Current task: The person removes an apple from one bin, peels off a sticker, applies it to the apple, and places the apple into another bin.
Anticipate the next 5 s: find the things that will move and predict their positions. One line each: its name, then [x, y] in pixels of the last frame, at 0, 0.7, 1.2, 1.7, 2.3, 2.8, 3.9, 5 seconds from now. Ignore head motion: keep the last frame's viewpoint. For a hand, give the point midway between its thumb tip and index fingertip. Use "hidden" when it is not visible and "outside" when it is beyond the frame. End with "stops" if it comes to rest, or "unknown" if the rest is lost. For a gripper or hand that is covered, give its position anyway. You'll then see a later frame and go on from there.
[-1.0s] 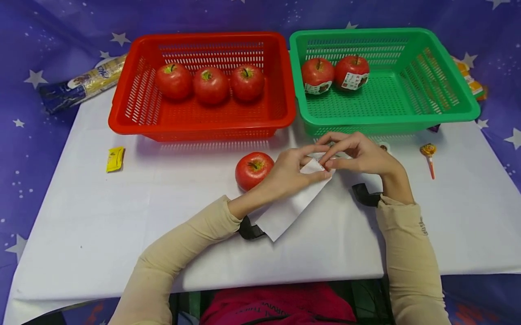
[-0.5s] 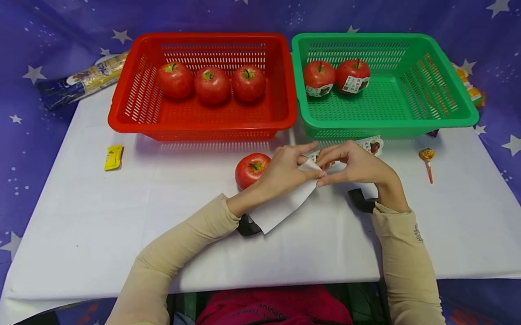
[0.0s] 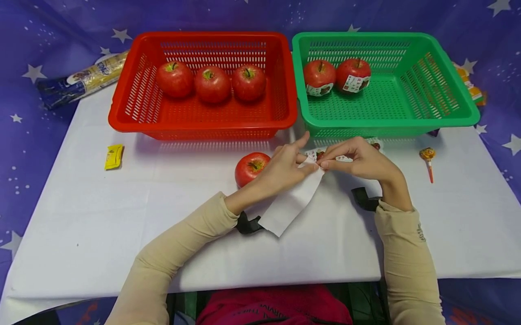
red apple: [253, 171] [253, 171] [253, 171] [253, 171] [264, 171] [276, 169] [276, 167] [284, 161]
white sticker backing strip: [301, 190] [317, 178] [307, 186] stops
white printed sticker: [317, 157] [370, 141] [336, 153] [313, 153] [297, 160] [288, 164] [289, 162] [288, 157]
left hand: [313, 148] [318, 165] [324, 156] [309, 159] [271, 172] [285, 160] [283, 155] [284, 146]
right hand: [320, 168] [388, 129] [330, 156] [320, 151] [298, 160] [290, 159] [292, 160] [287, 133]

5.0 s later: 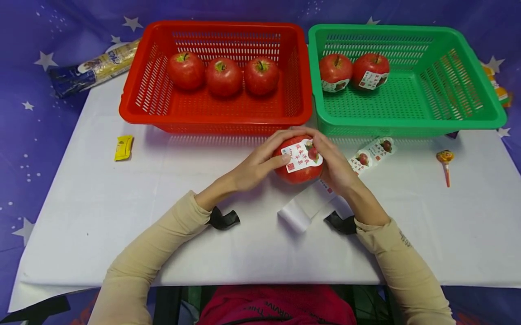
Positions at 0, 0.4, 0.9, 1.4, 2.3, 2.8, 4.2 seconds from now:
red apple: [298, 160] [295, 162] [299, 168] [369, 140] [409, 63] [407, 72] [407, 73]
white printed sticker: [301, 156] [297, 158] [302, 167] [381, 143] [405, 70] [400, 81] [404, 82]
left hand: [298, 145] [297, 141] [306, 139] [347, 93] [338, 95] [338, 95] [144, 92]
right hand: [301, 131] [297, 140] [305, 155] [384, 143] [421, 69] [409, 68] [247, 71]

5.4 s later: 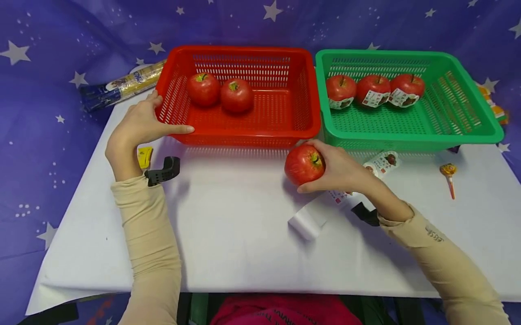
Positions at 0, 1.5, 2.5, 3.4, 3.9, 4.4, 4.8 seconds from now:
white sticker backing strip: [335, 199] [335, 200] [364, 208] [372, 208] [392, 227] [379, 236] [379, 236]
white printed sticker: [341, 196] [343, 192] [353, 187] [365, 174] [398, 167] [332, 169] [323, 164]
left hand: [174, 108] [361, 175] [364, 163] [367, 157] [381, 198] unknown
right hand: [298, 169] [355, 180] [359, 169] [383, 176] [411, 158] [336, 167] [329, 166]

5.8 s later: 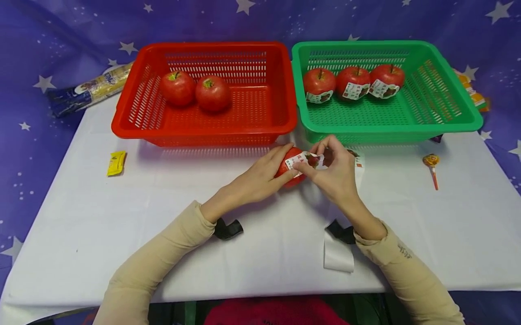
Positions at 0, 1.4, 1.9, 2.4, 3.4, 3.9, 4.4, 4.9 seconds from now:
red apple: [291, 167] [285, 170] [287, 173] [370, 150] [329, 112] stops
white printed sticker: [303, 162] [290, 167] [293, 174] [392, 159] [331, 121] [330, 122] stops
left hand: [294, 158] [287, 163] [292, 168] [327, 117] [319, 108] [317, 113] [158, 98] [146, 124]
right hand: [306, 160] [297, 158] [299, 163] [371, 134] [331, 111] [321, 109] [254, 52] [194, 75]

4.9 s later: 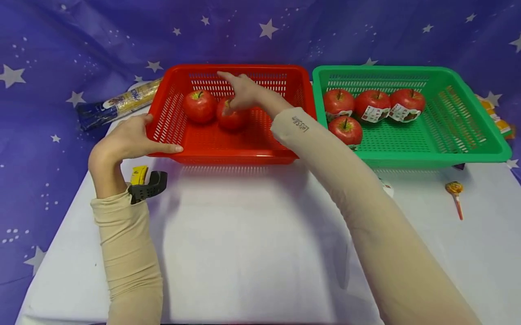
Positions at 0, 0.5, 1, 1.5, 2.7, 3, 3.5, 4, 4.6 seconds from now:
red apple: [233, 114] [236, 130] [257, 139] [301, 202] [298, 188] stops
white sticker backing strip: [386, 189] [386, 189] [386, 189] [386, 189] [408, 222] [403, 232] [360, 243] [330, 238] [329, 246]
left hand: [171, 140] [170, 140] [168, 139] [168, 142] [174, 155] [237, 178] [375, 214] [362, 196] [358, 200]
right hand: [219, 94] [225, 129] [248, 149] [289, 205] [420, 185] [400, 199] [361, 169] [366, 195] unknown

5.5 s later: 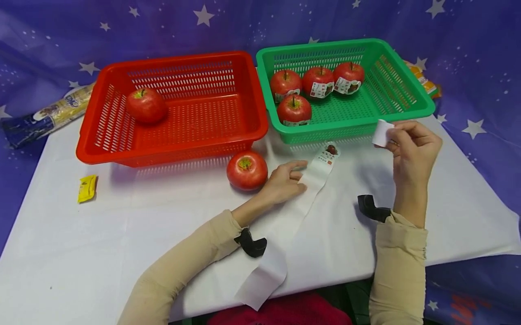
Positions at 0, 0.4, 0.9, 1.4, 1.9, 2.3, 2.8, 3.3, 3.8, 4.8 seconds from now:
red apple: [247, 171] [247, 171] [247, 171] [253, 167] [262, 167] [264, 166] [265, 165] [265, 166] [265, 166] [272, 180]
white printed sticker: [383, 134] [318, 153] [314, 162] [281, 164] [277, 165] [277, 160] [271, 160] [267, 164] [268, 164] [273, 182]
left hand: [308, 173] [313, 157] [297, 167] [260, 171] [268, 170] [269, 166] [266, 162] [261, 161] [262, 161] [269, 160]
right hand: [379, 129] [310, 155] [321, 144] [276, 159] [268, 160] [272, 156] [268, 144] [270, 147] [272, 146] [268, 169]

